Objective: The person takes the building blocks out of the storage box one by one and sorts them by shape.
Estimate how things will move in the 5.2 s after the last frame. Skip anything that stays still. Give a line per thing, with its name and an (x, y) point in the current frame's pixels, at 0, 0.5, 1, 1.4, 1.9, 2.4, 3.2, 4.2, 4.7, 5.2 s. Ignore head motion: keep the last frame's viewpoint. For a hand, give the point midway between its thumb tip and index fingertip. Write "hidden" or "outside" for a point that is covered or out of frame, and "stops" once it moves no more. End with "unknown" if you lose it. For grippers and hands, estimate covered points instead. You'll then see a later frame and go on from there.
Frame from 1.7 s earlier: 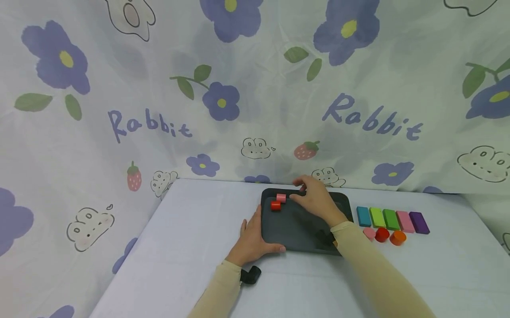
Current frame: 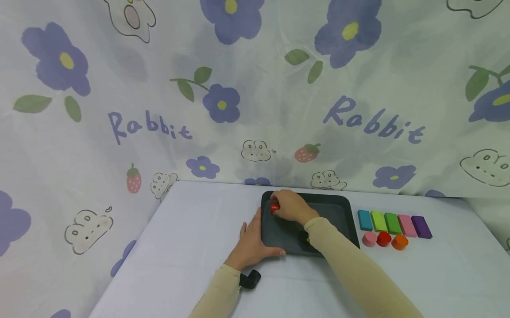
red cylinder block: (275, 208) (274, 211) (275, 209) (282, 205) (294, 204) (310, 210) (345, 219) (387, 228) (400, 228) (416, 231)
right hand: (264, 208) (264, 212) (264, 211) (271, 207) (284, 206) (301, 212) (336, 220) (379, 229) (391, 228) (409, 231)

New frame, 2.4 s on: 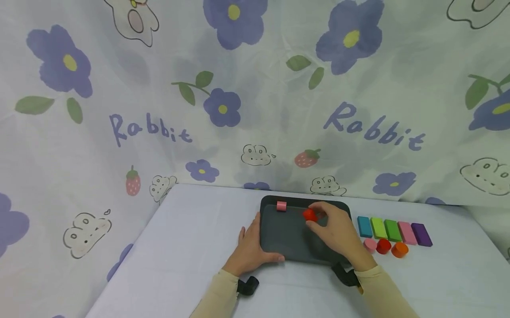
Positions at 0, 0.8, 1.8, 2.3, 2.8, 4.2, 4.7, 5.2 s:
red cylinder block: (310, 216) (345, 225) (387, 234) (400, 235) (416, 238) (416, 248) stops
right hand: (301, 217) (335, 226) (379, 235) (391, 235) (409, 238) (410, 250) stops

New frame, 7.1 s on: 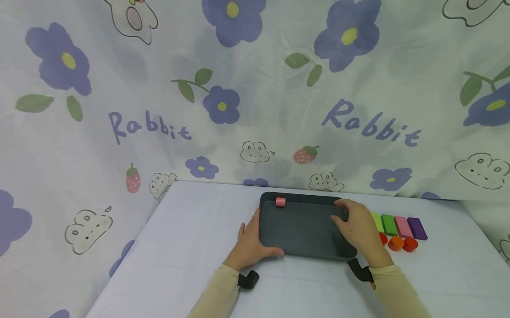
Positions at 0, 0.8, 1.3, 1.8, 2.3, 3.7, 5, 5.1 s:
right hand: (327, 211) (300, 199) (286, 197) (277, 197) (273, 201) (267, 203) (278, 201) (279, 202)

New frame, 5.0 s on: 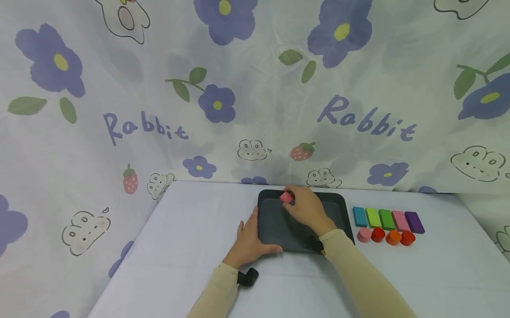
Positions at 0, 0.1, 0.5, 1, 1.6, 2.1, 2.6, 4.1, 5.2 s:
pink cylinder block: (285, 198) (287, 199) (294, 200) (305, 203) (321, 209) (337, 214) (354, 221) (413, 231) (427, 238)
right hand: (276, 199) (277, 200) (284, 201) (296, 206) (313, 211) (329, 216) (346, 222) (407, 232) (424, 241)

